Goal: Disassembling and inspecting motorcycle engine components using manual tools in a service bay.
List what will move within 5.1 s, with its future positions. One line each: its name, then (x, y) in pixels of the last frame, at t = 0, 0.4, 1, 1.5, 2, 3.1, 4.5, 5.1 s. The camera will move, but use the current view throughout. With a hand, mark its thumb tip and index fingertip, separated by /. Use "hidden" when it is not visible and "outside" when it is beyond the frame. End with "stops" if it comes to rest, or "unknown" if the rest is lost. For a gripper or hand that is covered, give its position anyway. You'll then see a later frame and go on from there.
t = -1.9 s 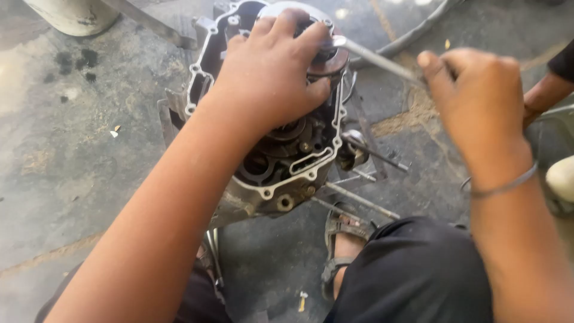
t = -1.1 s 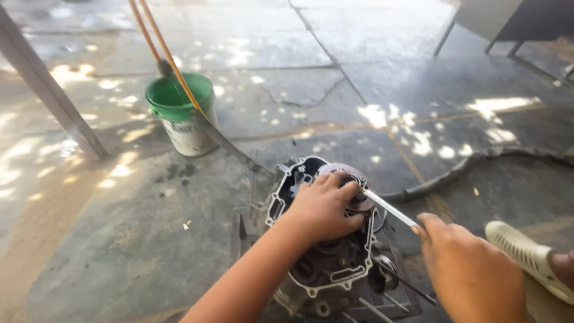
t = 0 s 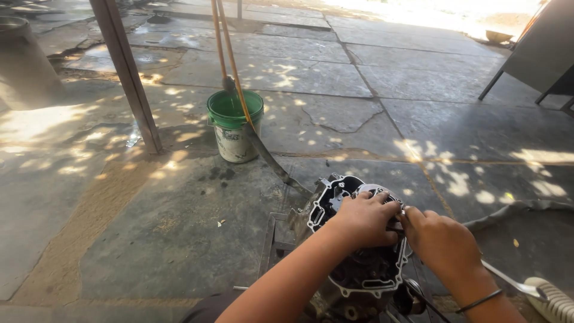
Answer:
long silver ring spanner: (466, 253) (469, 246) (463, 250) (444, 232) (468, 254) (450, 216) outside (483, 322)
left hand: (394, 242)/(397, 207) (397, 247)/(399, 213) (398, 246)/(402, 214) (395, 245)/(400, 212) (397, 242)/(399, 208) (397, 245)/(398, 208) (340, 239)/(322, 210) (359, 231)/(343, 213)
right hand: (403, 220)/(412, 216) (410, 224)/(421, 222) (413, 228)/(422, 216) (406, 224)/(408, 208) (414, 234)/(404, 208) (394, 223)/(404, 205) (468, 322)/outside (466, 296)/(466, 320)

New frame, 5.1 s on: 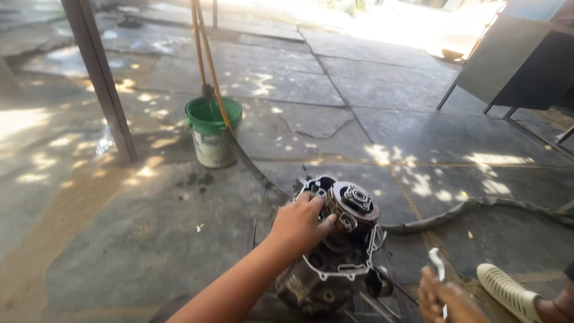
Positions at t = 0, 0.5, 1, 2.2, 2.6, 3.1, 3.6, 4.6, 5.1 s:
long silver ring spanner: (443, 296) (399, 305) (470, 247) (378, 281) (387, 284) (364, 289) (411, 266) hidden hidden
left hand: (334, 219)/(320, 205) (342, 213)/(328, 203) (330, 224)/(325, 210) (335, 234)/(334, 221) (336, 235)/(335, 220) (337, 234)/(336, 219) (334, 234)/(330, 216) (290, 185)/(286, 174) (305, 198)/(293, 176)
right hand: (429, 275)/(429, 296) (403, 300)/(394, 312) (440, 250)/(428, 241) (371, 291)/(361, 292) (386, 284)/(371, 284) (367, 286)/(352, 293) (408, 273)/(405, 266) (502, 283)/(503, 270) (557, 299)/(559, 295)

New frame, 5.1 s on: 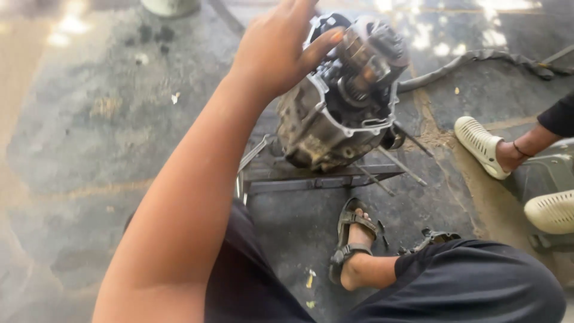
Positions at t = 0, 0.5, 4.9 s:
left hand: (337, 36)/(317, 2) (334, 10)/outside (296, 69)/(294, 68)
right hand: (514, 153)/(516, 150) (550, 217)/(548, 205) unknown

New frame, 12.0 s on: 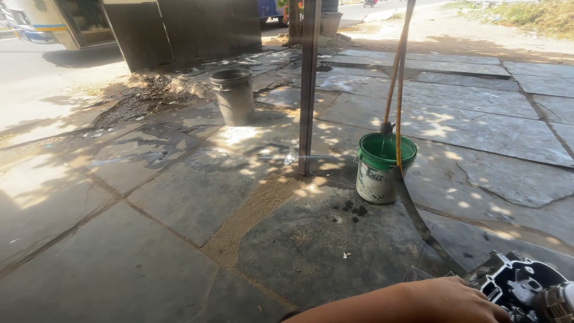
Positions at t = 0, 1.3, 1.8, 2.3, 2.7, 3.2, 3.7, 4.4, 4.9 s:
left hand: outside outside outside outside/(510, 319) outside/(503, 312) outside/(490, 310) outside outside/(521, 298) (501, 270)/(482, 266)

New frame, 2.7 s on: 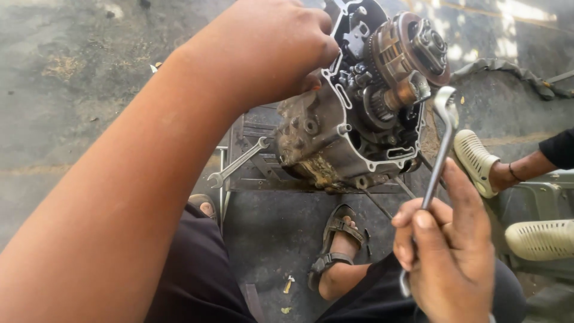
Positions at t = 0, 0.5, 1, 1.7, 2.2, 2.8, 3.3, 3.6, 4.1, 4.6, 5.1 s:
long silver ring spanner: (430, 193) (390, 219) (434, 196) (437, 183) (415, 181) (433, 169) (373, 157) (373, 159) (471, 147) (380, 181) (388, 172)
left hand: (314, 86)/(315, 64) (308, 92)/(304, 66) (384, 83)/(348, 89) (402, 7)/(336, 36) outside (324, 13)/(298, 15) (300, 26)/(275, 23) (300, 21)/(274, 17) outside outside outside
right hand: (406, 218)/(428, 165) (391, 219)/(401, 191) (423, 209)/(425, 184) (433, 222)/(394, 220) (405, 210)/(365, 211) (426, 226)/(389, 221) (389, 192)/(389, 146) (389, 193)/(391, 151) (449, 173)/(466, 143) (387, 217)/(389, 171) (395, 216)/(421, 179)

